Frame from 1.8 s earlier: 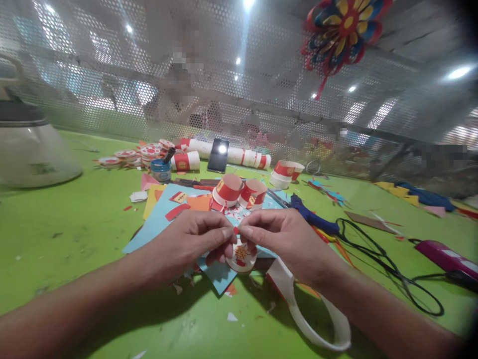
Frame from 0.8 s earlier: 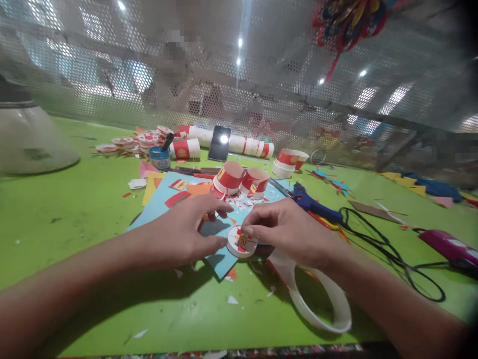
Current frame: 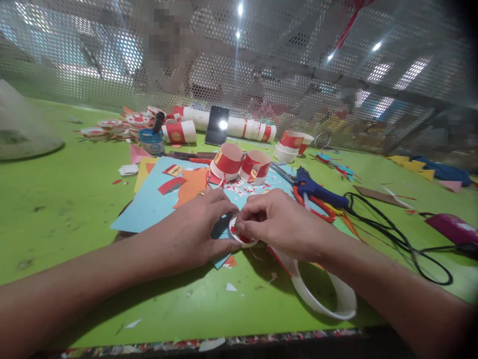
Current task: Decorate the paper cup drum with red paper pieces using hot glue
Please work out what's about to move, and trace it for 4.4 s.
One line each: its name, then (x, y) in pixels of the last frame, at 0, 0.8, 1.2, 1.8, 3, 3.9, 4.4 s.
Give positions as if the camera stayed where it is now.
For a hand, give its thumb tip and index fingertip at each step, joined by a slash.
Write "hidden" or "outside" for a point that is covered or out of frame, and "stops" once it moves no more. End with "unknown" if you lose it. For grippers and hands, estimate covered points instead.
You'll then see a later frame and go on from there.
small red paper piece: (235, 229) (238, 228) (235, 231) (233, 231) (233, 231) (242, 238) hidden
right hand: (245, 229)/(240, 240) (250, 227)/(246, 239) (247, 230)/(245, 243) (243, 230)/(242, 244) (249, 230)/(250, 235) (251, 220)/(244, 226) (253, 233)/(245, 246)

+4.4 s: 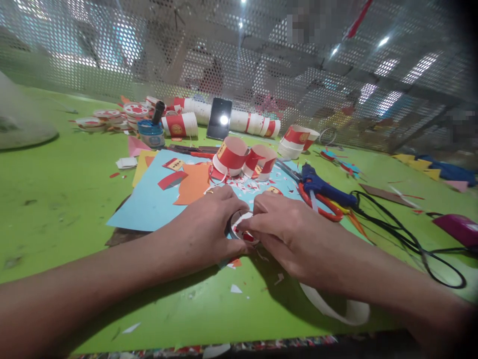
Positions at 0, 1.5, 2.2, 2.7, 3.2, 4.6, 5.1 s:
blue hot glue gun: (325, 187) (325, 187) (325, 187) (325, 187) (325, 187) (332, 168) (347, 166)
left hand: (251, 241)/(249, 225) (241, 240)/(240, 233) (246, 241)/(243, 231) (252, 245)/(250, 222) (249, 230)/(247, 209) (247, 234)/(238, 215) (247, 229)/(245, 212)
right hand: (259, 231)/(250, 245) (256, 237)/(251, 252) (256, 233)/(258, 250) (269, 207)/(251, 216) (303, 147)/(298, 156) (331, 179)/(329, 176) (360, 170)/(339, 185)

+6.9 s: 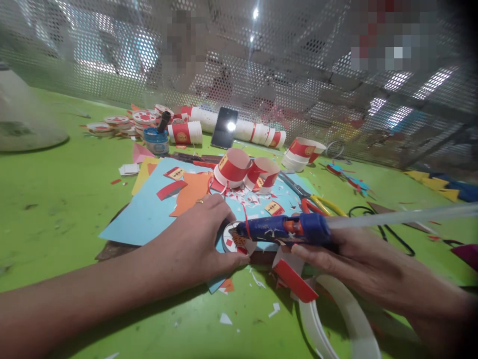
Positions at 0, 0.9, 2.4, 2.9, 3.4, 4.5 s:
blue hot glue gun: (290, 229) (287, 227) (289, 229) (308, 221) hidden (322, 201)
left hand: (244, 252)/(236, 237) (246, 254)/(234, 237) (245, 253)/(232, 238) (247, 252)/(231, 235) (244, 249)/(230, 233) (236, 249)/(235, 224)
right hand: (294, 252)/(285, 254) (287, 246)/(292, 258) (289, 248)/(292, 258) (310, 241)/(313, 252) outside/(408, 179) (346, 179)/(334, 172)

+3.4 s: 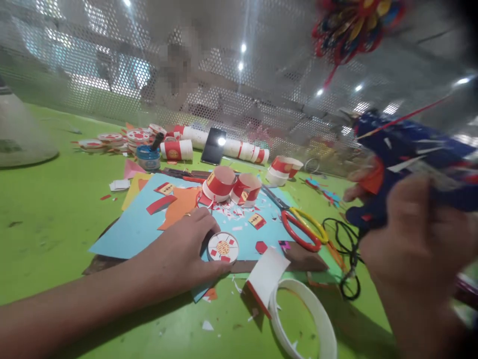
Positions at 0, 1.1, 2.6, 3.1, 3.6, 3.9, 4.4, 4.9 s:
blue hot glue gun: (415, 165) (295, 211) stops
left hand: (228, 257)/(216, 243) (220, 258)/(221, 235) (119, 128)/(118, 135) (174, 160)/(170, 167) (210, 247)/(224, 207) (217, 257)/(223, 215) (222, 259)/(231, 226) (219, 257)/(228, 213)
right hand: (382, 184)/(346, 194) (314, 193)/(305, 187) (246, 210)/(244, 215) (246, 219)/(245, 225) (240, 228)/(233, 233) (231, 242)/(227, 250) (227, 250)/(223, 260) (227, 253)/(231, 266)

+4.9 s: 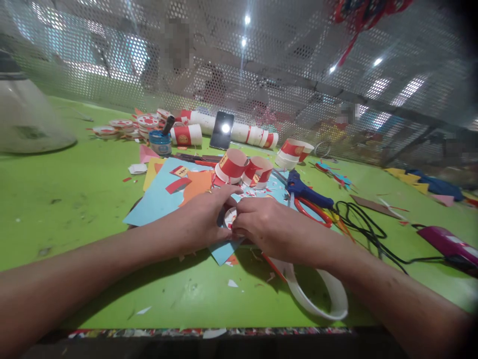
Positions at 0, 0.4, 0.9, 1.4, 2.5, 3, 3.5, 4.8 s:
small red paper piece: hidden hidden hidden hidden hidden (241, 219) (243, 209) (241, 207)
left hand: (236, 232)/(243, 193) (234, 232)/(245, 193) (238, 231)/(248, 200) (237, 232)/(244, 202) (239, 234)/(243, 202) (243, 232)/(245, 196) (243, 233)/(245, 202) (245, 203)/(234, 214)
right hand: (243, 228)/(247, 240) (244, 228)/(246, 240) (250, 230)/(243, 238) (247, 230)/(244, 240) (245, 232)/(246, 234) (244, 219)/(250, 222) (243, 208)/(249, 210) (249, 205)/(248, 217)

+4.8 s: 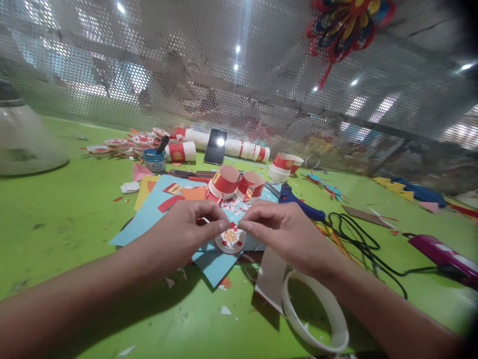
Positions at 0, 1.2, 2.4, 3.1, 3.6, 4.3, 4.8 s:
small red paper piece: (233, 225) (235, 228) (229, 241) stops
left hand: (236, 221)/(226, 233) (226, 221)/(227, 226) (234, 255)/(240, 207) (232, 254)/(240, 209) (235, 254)/(242, 209) stops
right hand: (240, 224)/(240, 236) (236, 229)/(238, 237) (238, 246)/(230, 249) (238, 247)/(231, 251) (238, 247)/(230, 252) (238, 242)/(232, 248) (239, 241)/(230, 249)

